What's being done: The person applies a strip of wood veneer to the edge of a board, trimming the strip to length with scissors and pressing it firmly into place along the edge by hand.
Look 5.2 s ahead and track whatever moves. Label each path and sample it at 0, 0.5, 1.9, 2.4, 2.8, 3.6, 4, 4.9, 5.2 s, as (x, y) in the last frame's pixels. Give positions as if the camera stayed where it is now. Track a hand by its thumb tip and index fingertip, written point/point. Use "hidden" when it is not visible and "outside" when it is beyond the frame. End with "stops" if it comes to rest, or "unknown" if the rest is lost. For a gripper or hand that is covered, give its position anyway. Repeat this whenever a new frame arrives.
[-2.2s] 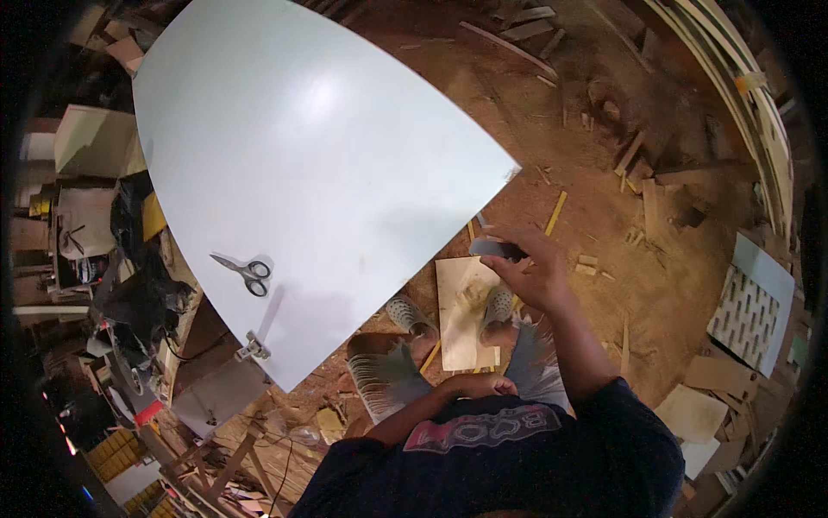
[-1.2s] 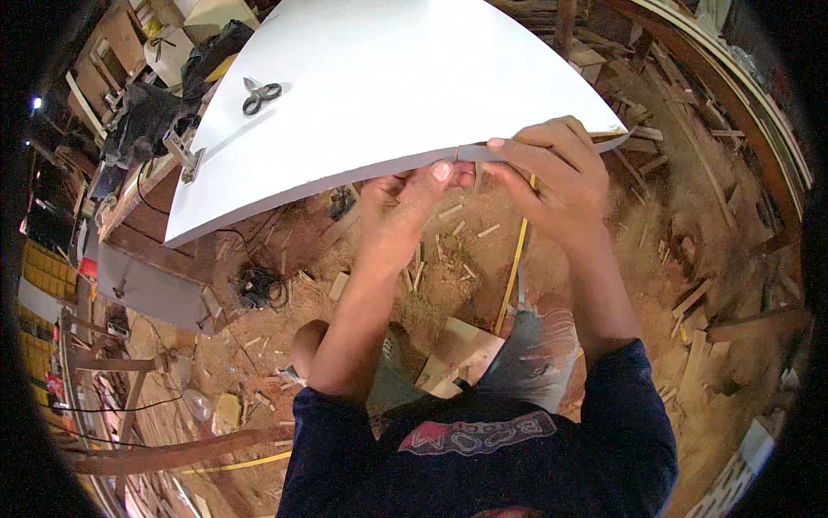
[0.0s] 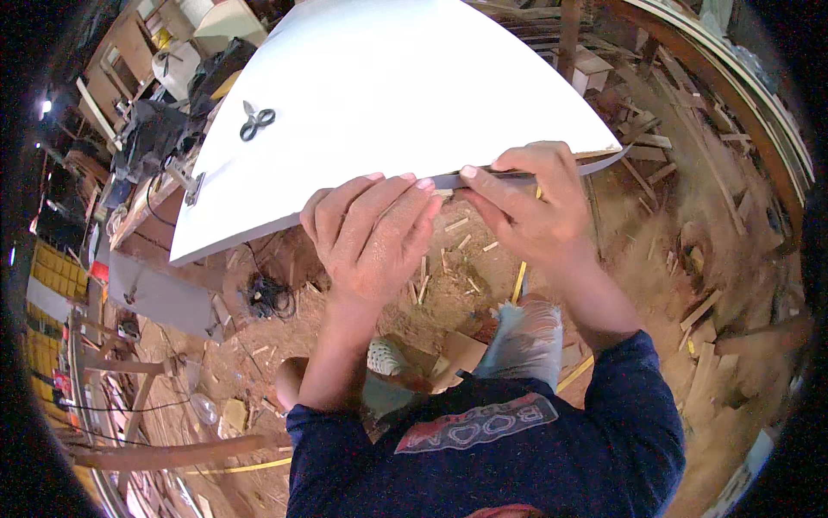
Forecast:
gray veneer edge strip: (517, 176) (571, 167) (531, 167) (529, 165) (517, 165) (519, 166) (500, 168) (566, 159) (567, 159)
left hand: (424, 204)/(425, 195) (428, 193)/(444, 184) (426, 187)/(433, 178) (424, 186)/(430, 174) (420, 187)/(423, 170) (437, 188)/(443, 170) (438, 189)/(444, 172) (402, 183)/(400, 172) (402, 182)/(403, 173)
right hand: (476, 192)/(472, 172) (471, 193)/(467, 173) (585, 172)/(594, 151) (582, 175)/(591, 153) (578, 170)/(587, 149) (573, 169)/(580, 150) (521, 175)/(522, 159) (462, 191)/(454, 181) (456, 194)/(457, 183)

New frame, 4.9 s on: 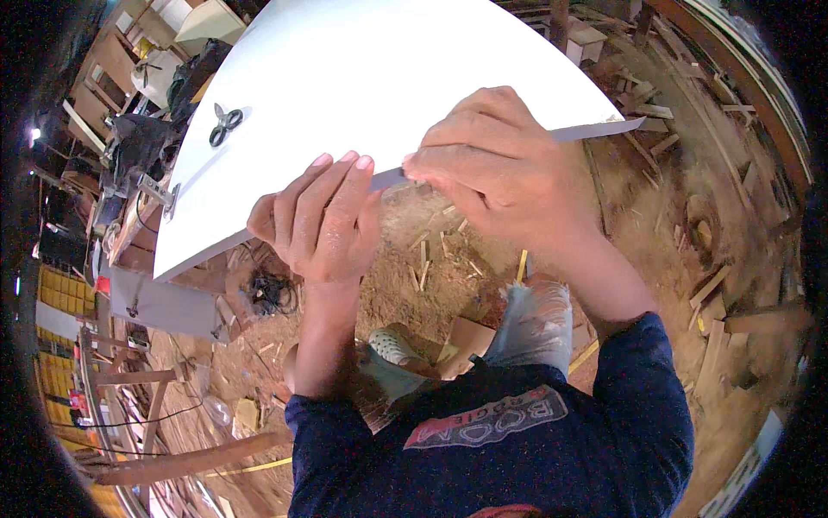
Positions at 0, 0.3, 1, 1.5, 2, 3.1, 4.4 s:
gray veneer edge strip: (559, 135) (560, 134) (548, 136) (517, 144) (525, 143) (522, 142) (502, 149)
right hand: (439, 181)/(427, 170) (431, 184)/(431, 173) (415, 179)/(427, 164) (573, 140)/(579, 128) (617, 128)/(623, 120) (612, 135)/(613, 119) (536, 147)/(540, 139)

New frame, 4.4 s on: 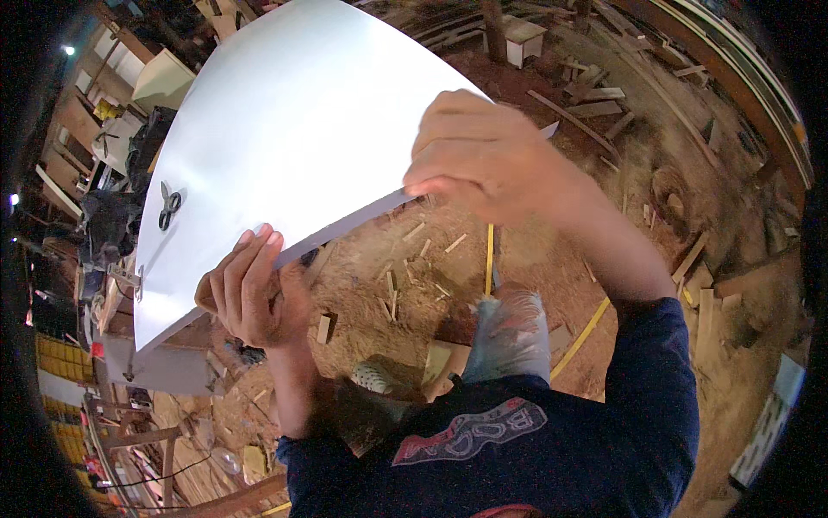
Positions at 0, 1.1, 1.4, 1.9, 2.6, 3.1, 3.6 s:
gray veneer edge strip: (391, 201) (434, 177) (454, 167) (460, 166) (398, 196) (378, 205) (446, 172)
right hand: (422, 191)/(424, 183) (314, 256)/(318, 237) (331, 254)/(331, 226) (326, 254)/(331, 217) (531, 143)/(525, 123) (405, 196)/(404, 184) (308, 247)/(308, 232)

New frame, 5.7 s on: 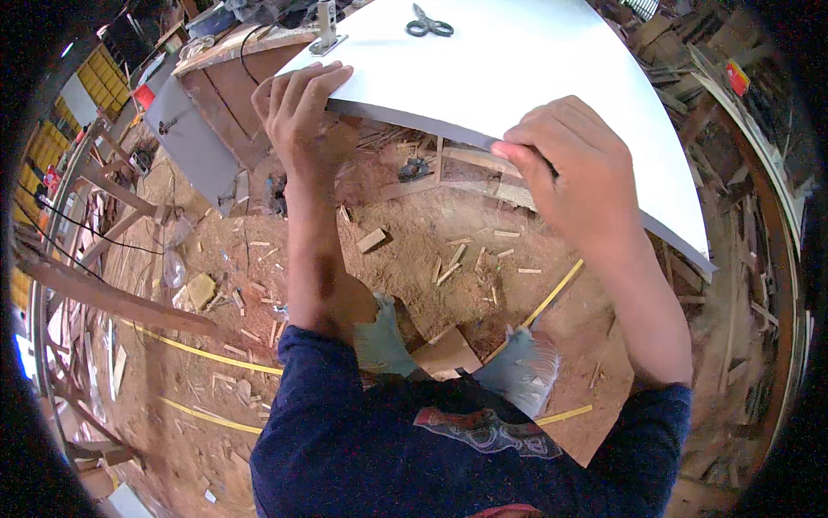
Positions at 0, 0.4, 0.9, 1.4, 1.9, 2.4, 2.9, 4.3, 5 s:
gray veneer edge strip: (653, 227) (653, 227) (653, 227) (653, 227) (653, 227) (585, 179) (599, 197) (636, 223) (636, 223)
left hand: (356, 89)/(347, 71) (368, 94)/(348, 70) (335, 82)/(281, 57) (293, 86)/(282, 74) (318, 88)/(260, 70) (288, 87)/(284, 67) (242, 98)/(264, 77) (366, 273)/(371, 254) (383, 260)/(380, 251)
right hand: (508, 152)/(526, 147) (369, 112)/(380, 100) (339, 104)/(352, 90) (260, 91)/(264, 81) (296, 105)/(313, 78) (645, 212)/(662, 195) (634, 219)/(657, 200) (598, 379)/(585, 364) (557, 418)/(555, 425)

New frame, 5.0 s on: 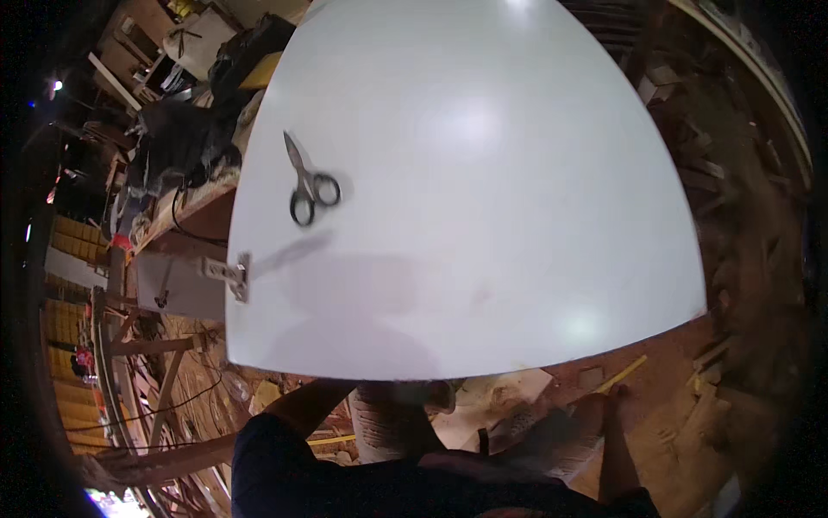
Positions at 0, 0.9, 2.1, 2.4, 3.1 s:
left hand: (405, 349)/(399, 339) (429, 399)/(431, 386) (637, 302)/(597, 278) (648, 290)/(612, 267) (521, 340)/(510, 342)
right hand: (615, 384)/(616, 390) (535, 399)/(546, 390) (626, 255)/(621, 246) (638, 258)/(630, 250) (642, 259)/(636, 258)

